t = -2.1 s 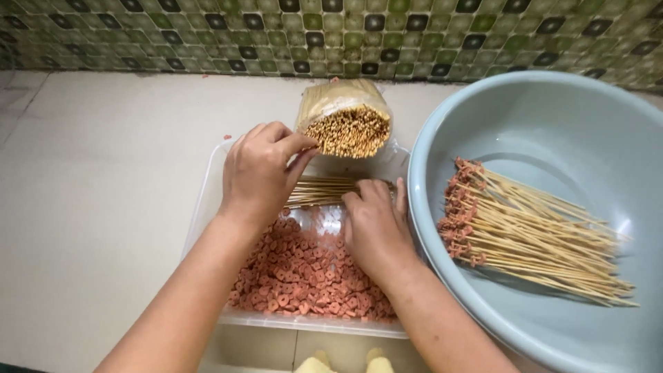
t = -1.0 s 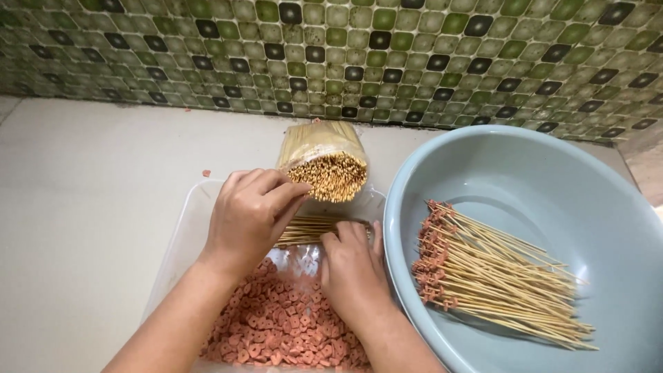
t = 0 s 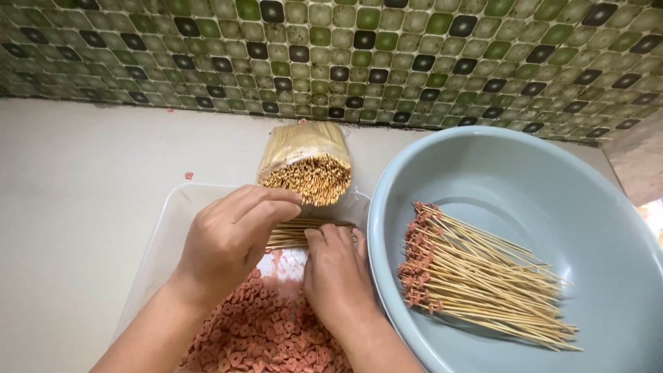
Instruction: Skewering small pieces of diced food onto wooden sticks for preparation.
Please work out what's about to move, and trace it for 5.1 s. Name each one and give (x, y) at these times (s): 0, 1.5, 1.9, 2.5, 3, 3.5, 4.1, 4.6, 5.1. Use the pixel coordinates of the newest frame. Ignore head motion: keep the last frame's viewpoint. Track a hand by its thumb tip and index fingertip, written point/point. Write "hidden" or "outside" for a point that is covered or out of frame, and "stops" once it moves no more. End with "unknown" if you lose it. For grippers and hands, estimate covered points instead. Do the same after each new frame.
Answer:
wooden skewer: hidden (190, 220) (244, 225) (277, 227) (277, 237) (271, 237) (268, 233) (272, 226) (275, 232)
left hand: (280, 208)/(294, 210) (56, 187)/(78, 183) (183, 185)/(199, 187) (254, 229)/(246, 211) (283, 287)/(287, 271) (279, 297)/(278, 287) (291, 317)/(286, 299) (297, 322)/(291, 306) (295, 317)/(289, 305)
right hand: (318, 258)/(306, 234) (307, 246)/(299, 213) (277, 265)/(272, 234) (303, 257)/(305, 260) (308, 266)/(300, 260) (309, 263)/(302, 265) (302, 256)/(295, 251) (307, 253)/(296, 247) (303, 255)/(302, 257)

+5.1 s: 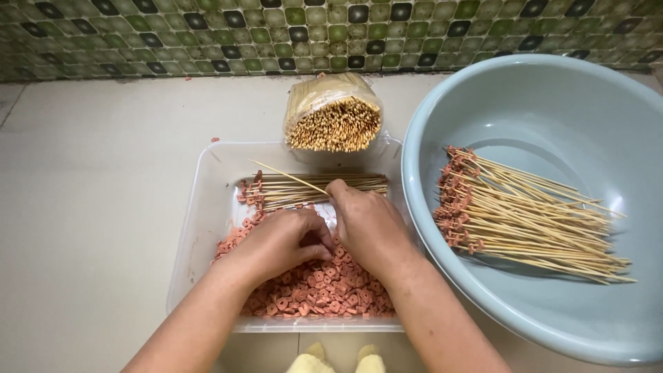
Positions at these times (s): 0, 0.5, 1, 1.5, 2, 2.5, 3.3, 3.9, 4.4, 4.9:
small pink food slice: hidden hidden (308, 211) hidden hidden hidden hidden hidden (261, 160) (265, 166)
left hand: (332, 262)/(325, 252) (331, 248)/(331, 245) (306, 211)/(309, 206) (296, 195)/(297, 189) (285, 187)/(287, 179) (271, 176)/(270, 172) (266, 171)/(261, 164) (272, 176)/(269, 166) (263, 165)/(261, 156) (267, 169)/(256, 153)
right hand: (334, 203)/(333, 206) (335, 205)/(333, 210) (333, 205)/(327, 203) (336, 204)/(332, 207) (337, 208)/(336, 209) (347, 210)/(327, 201) (347, 210)/(324, 200) (350, 212)/(329, 203) (357, 209)/(330, 196) (352, 211)/(324, 194)

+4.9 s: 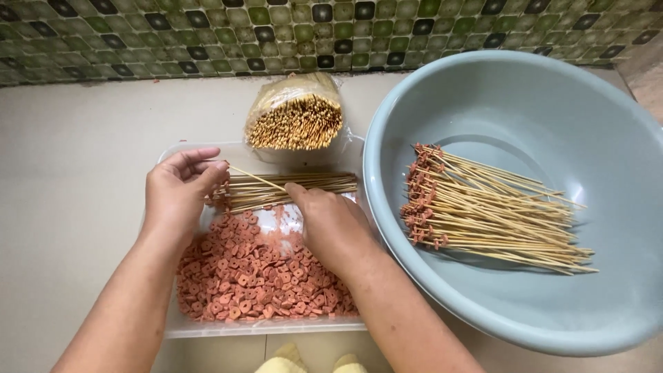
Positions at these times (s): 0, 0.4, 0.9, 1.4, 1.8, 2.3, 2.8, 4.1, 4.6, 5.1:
wooden skewer: (266, 181) (268, 182) (270, 183) (273, 181) (271, 182) (269, 185) (274, 182) (278, 192) hidden hidden
small pink food slice: (227, 164) (230, 165) (237, 168) (241, 166) (239, 167) (237, 172) (243, 167) hidden hidden hidden
left hand: (228, 167)/(218, 150) (229, 169)/(223, 160) (238, 175)/(234, 165) (238, 173)/(238, 165) (236, 174)/(237, 166) (234, 179)/(235, 167) (237, 176)/(239, 164) (261, 200)/(273, 192) (244, 178)/(254, 183) (250, 174)/(254, 178)
right hand: (315, 207)/(286, 191) (313, 213)/(290, 195) (309, 214)/(294, 198) (328, 225)/(299, 201) (335, 229)/(296, 195) (314, 223)/(292, 200) (316, 219)/(299, 200) (314, 212)/(295, 204) (308, 211)/(296, 190) (306, 212)/(292, 195)

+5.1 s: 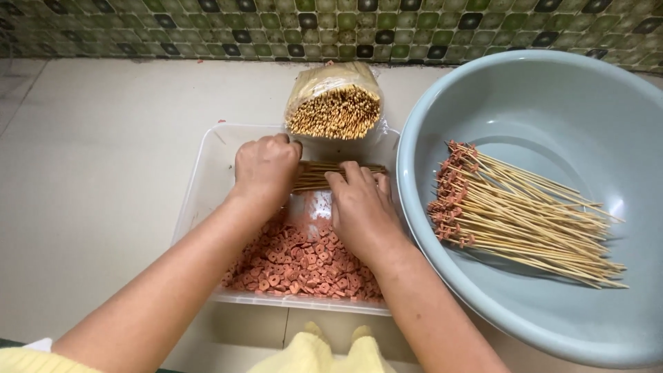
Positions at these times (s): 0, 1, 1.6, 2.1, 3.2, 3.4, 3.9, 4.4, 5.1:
wooden skewer: hidden hidden hidden (361, 200) (325, 178) (323, 185) stops
left hand: (286, 158)/(289, 162) (321, 127)/(318, 133) (310, 129)/(318, 137) (388, 263)/(399, 258) (339, 247)/(333, 216) (332, 242)/(331, 222) (336, 237)/(322, 224) (331, 230)/(324, 221) (332, 220)/(331, 215)
right hand: (337, 198)/(325, 181) (337, 197)/(331, 187) (339, 180)/(324, 172) (343, 175)/(338, 160) (342, 204)/(337, 196) (340, 208)/(333, 199) (338, 212)/(336, 207) stops

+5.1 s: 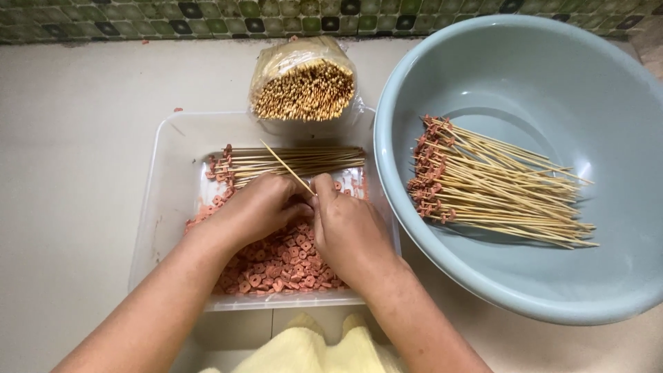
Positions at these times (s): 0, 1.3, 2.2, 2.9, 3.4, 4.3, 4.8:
left hand: (311, 211)/(309, 206) (265, 143)/(261, 137) (271, 152)/(270, 140) (273, 154)/(274, 146) (274, 155)/(276, 144) (246, 165)/(252, 170) (273, 167)/(259, 164)
right hand: (318, 203)/(316, 197) (324, 202)/(308, 184) (320, 202)/(300, 181) (326, 205)/(305, 175) (333, 207)/(305, 173) (312, 205)/(304, 170) (313, 204)/(302, 170)

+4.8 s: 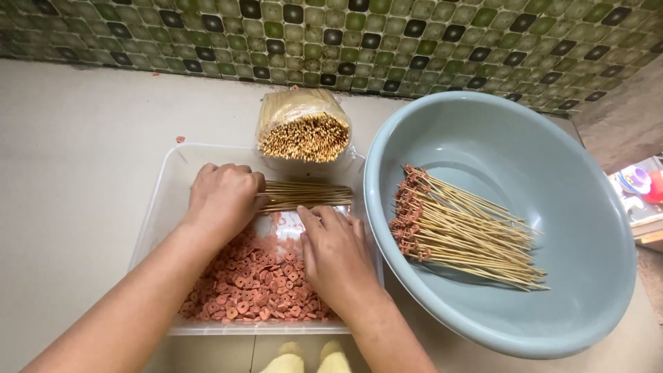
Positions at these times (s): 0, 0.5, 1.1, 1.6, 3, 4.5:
left hand: (268, 201)/(255, 197) (276, 180)/(265, 175) (272, 159)/(269, 154) (272, 163)/(274, 162) (289, 146)/(286, 150) (161, 151)/(163, 148)

